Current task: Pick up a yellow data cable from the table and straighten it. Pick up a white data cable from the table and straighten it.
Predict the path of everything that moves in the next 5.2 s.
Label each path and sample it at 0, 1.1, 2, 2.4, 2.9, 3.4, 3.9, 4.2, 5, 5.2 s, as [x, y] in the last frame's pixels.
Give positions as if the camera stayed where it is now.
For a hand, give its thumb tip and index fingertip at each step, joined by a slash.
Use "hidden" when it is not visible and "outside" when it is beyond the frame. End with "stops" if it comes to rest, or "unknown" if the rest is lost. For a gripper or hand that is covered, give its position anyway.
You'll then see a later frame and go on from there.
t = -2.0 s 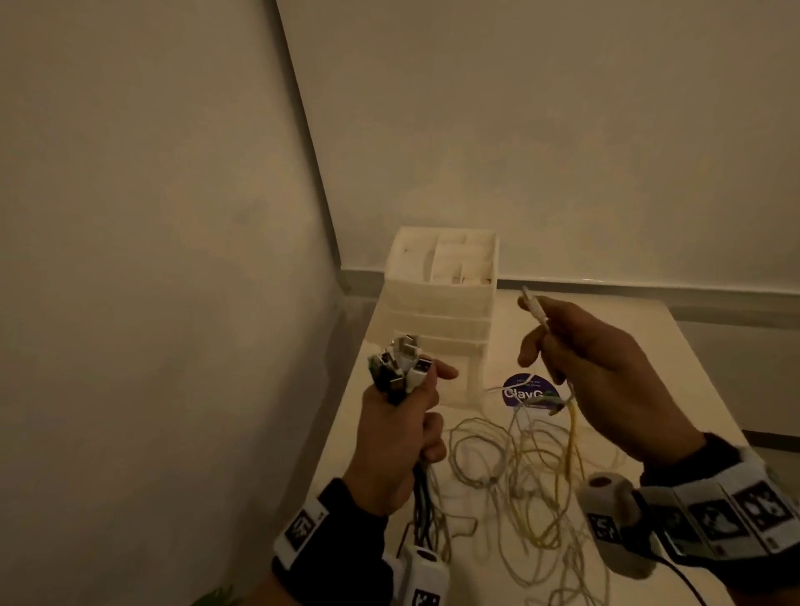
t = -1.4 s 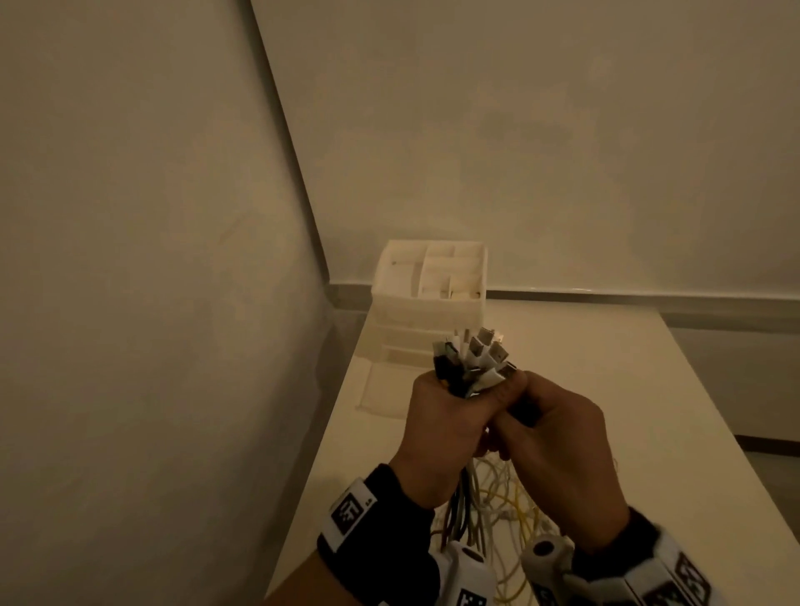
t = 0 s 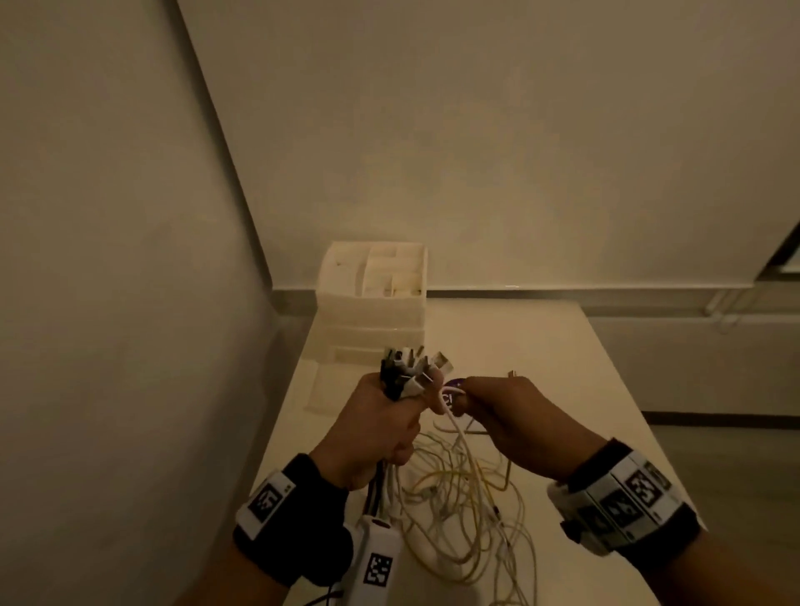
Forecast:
bundle of USB cables: [408, 376] [111, 363] [430, 377] [446, 384] [369, 379] [369, 387] [371, 370] [413, 380] [419, 402] [424, 413]
white data cable: [462, 437] [355, 387] [506, 444] [481, 408] [434, 402] [442, 404] [440, 393] [469, 403] [472, 424] [464, 436]
left hand: [443, 373]/[444, 404] [196, 368]/[208, 385] [457, 393]/[455, 388] [463, 406]/[459, 418] [386, 395]/[369, 407] [384, 406]/[377, 420] [395, 383]/[391, 377] [442, 397]/[439, 389] [438, 416]/[438, 415] [439, 428]/[436, 431]
right hand: [458, 399]/[454, 413] [490, 430]/[489, 429] [472, 400]/[474, 396] [486, 395]/[487, 389] [501, 410]/[498, 428] [507, 406]/[506, 415] [504, 402]/[500, 402] [494, 404]/[490, 402] [493, 424]/[483, 402] [496, 429]/[442, 399]

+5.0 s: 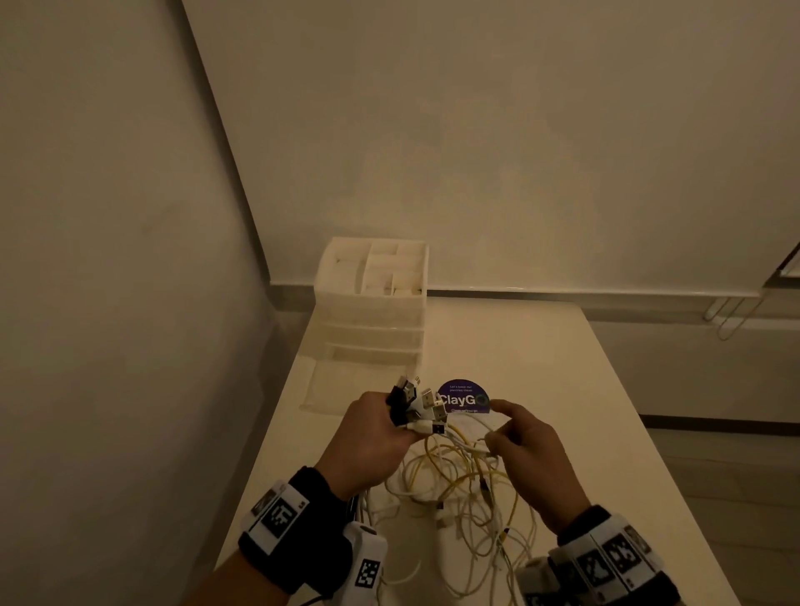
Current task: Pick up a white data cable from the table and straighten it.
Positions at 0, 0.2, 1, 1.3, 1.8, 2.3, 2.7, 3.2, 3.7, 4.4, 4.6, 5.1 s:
bundle of USB cables: [415, 409] [420, 420] [389, 421] [371, 423] [366, 422] [370, 417] [371, 409] [370, 412] [412, 437] [443, 455] [421, 440] [377, 394]
white data cable: [469, 431] [460, 443] [459, 432] [452, 433] [452, 428] [443, 433] [438, 431] [445, 422] [494, 427] [491, 433] [497, 433] [513, 389]
left hand: [435, 422]/[435, 422] [435, 435]/[431, 438] [401, 439]/[406, 439] [390, 434]/[392, 426] [386, 431]/[380, 429] [392, 426]/[391, 409] [393, 418]/[395, 415] [392, 422]/[394, 416] [433, 452]/[433, 452] [464, 469]/[460, 484] [434, 454]/[437, 458] [395, 400]/[388, 387]
right hand: [491, 431]/[480, 409] [494, 437]/[439, 405] [528, 415]/[521, 422] [537, 412]/[528, 430] [539, 425]/[528, 440] [501, 462]/[496, 438] [473, 480]/[464, 472] [455, 465]/[457, 474] [510, 448]/[504, 464] [505, 431]/[474, 457] [522, 434]/[521, 460] [572, 452]/[571, 448]

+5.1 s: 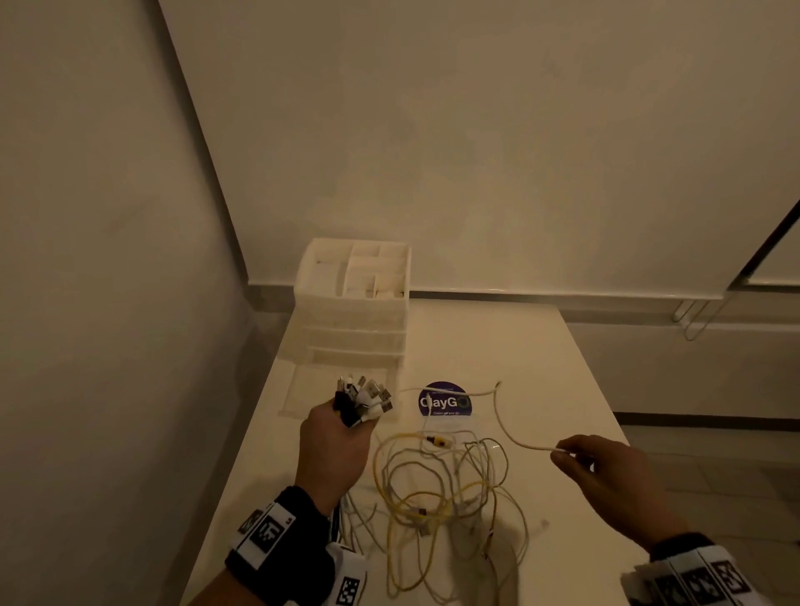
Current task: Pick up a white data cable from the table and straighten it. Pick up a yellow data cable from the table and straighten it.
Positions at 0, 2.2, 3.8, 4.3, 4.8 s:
bundle of USB cables: [360, 401] [239, 489] hidden [232, 490] [299, 417]
white data cable: [496, 394] outside hidden hidden hidden
yellow data cable: [412, 506] [412, 506] [412, 506] [445, 533] [432, 462]
left hand: [378, 407]/[371, 394] [277, 504]/[271, 535] unknown
right hand: [554, 456]/[552, 451] outside/[250, 578] unknown

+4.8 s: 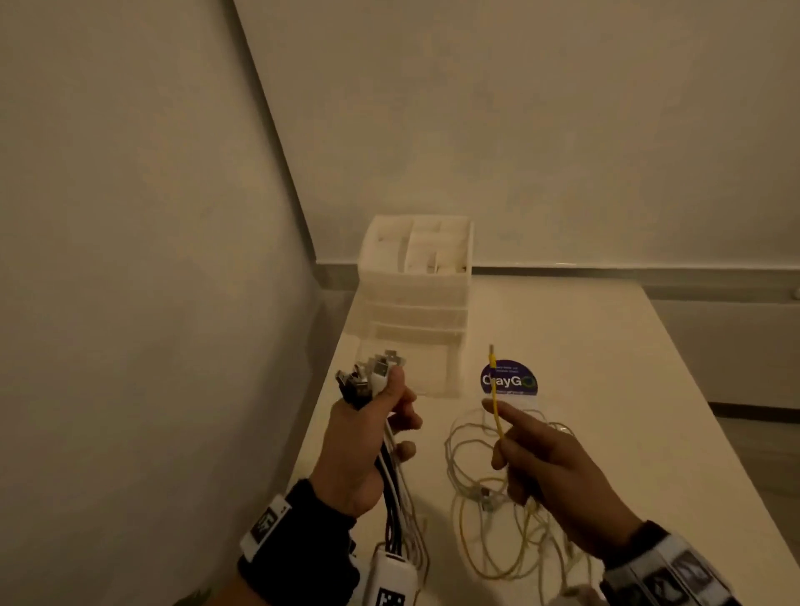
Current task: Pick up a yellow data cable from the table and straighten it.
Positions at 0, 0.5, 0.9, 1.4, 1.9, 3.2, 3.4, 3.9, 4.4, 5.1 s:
bundle of USB cables: [369, 381] [414, 347] [324, 317] [422, 421] [361, 395] [386, 469] [407, 468] [231, 385] [249, 396] [367, 332]
yellow data cable: [499, 431] [481, 329] [428, 383] [364, 560] [414, 533] outside outside [295, 561] outside [413, 516]
left hand: [405, 371]/[413, 397] [450, 338]/[459, 352] [351, 297]/[365, 323] [455, 444]/[456, 441] [392, 402]/[391, 409] [387, 483]/[387, 476] [429, 496]/[430, 480] [278, 377]/[252, 420] [306, 403]/[277, 430] [406, 342]/[388, 355]
right hand: [504, 448]/[484, 406] [472, 425]/[444, 355] [459, 444]/[436, 435] [475, 462]/[486, 506] [476, 464]/[467, 498] [468, 507]/[455, 525] [442, 485]/[436, 515] [534, 561]/[520, 555] outside [465, 484]/[464, 467]

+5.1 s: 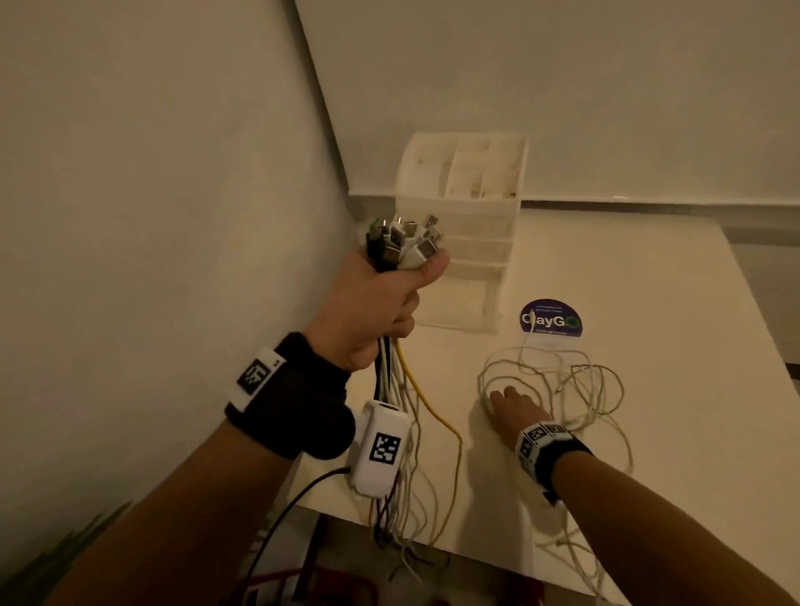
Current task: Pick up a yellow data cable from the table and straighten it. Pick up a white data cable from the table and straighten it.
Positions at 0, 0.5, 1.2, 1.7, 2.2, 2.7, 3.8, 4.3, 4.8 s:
bundle of USB cables: [401, 245] [389, 251] [360, 263] [203, 233] [397, 380] [389, 326] [411, 324] [227, 280] [419, 341]
yellow data cable: [450, 431] [439, 416] [418, 456] [368, 480] [338, 546] [384, 526] [404, 517] [330, 476] hidden
white data cable: [515, 387] [476, 340] [215, 552] [162, 577] hidden outside outside [333, 424] outside
left hand: [445, 259]/[424, 271] [437, 250]/[415, 275] [406, 264]/[436, 272] [243, 198]/[276, 243] [447, 423]/[447, 397] [426, 341]/[418, 351] [419, 353]/[436, 323] [263, 289]/[253, 284] [436, 363]/[441, 340]
right hand: [493, 417]/[493, 402] [533, 335]/[506, 328] [402, 287]/[398, 318] [407, 467]/[372, 481] [494, 403]/[485, 436] [469, 381]/[433, 391] [488, 374]/[449, 398] [550, 374]/[540, 397] [466, 326]/[453, 365]

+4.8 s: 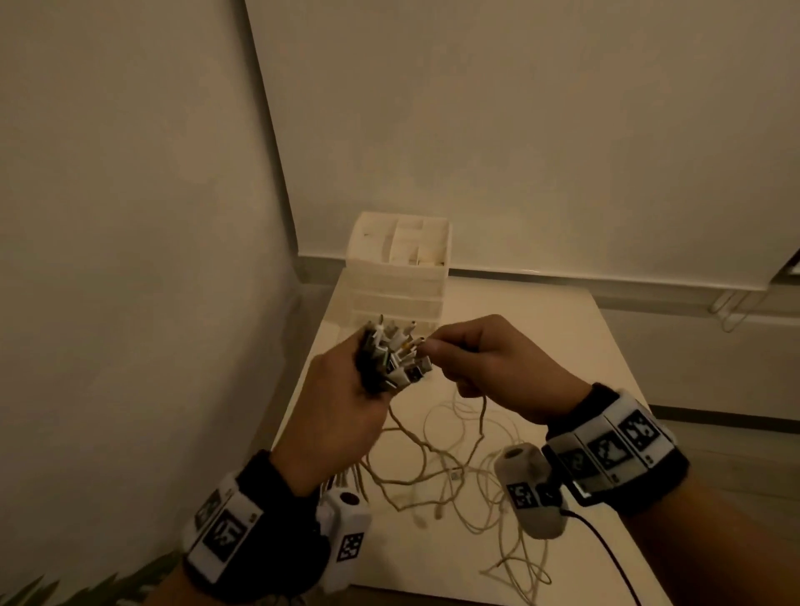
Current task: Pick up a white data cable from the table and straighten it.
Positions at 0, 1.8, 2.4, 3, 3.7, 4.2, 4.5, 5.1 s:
bundle of USB cables: [392, 356] hidden [120, 333] [138, 331] [248, 304] [188, 300] [164, 308] [199, 326]
yellow data cable: hidden hidden [239, 528] [316, 527] [372, 469] [331, 450] [305, 444] [302, 462]
tangle of thin white cables: [481, 494] [481, 494] [481, 494] [481, 494] [499, 482] [496, 439] stops

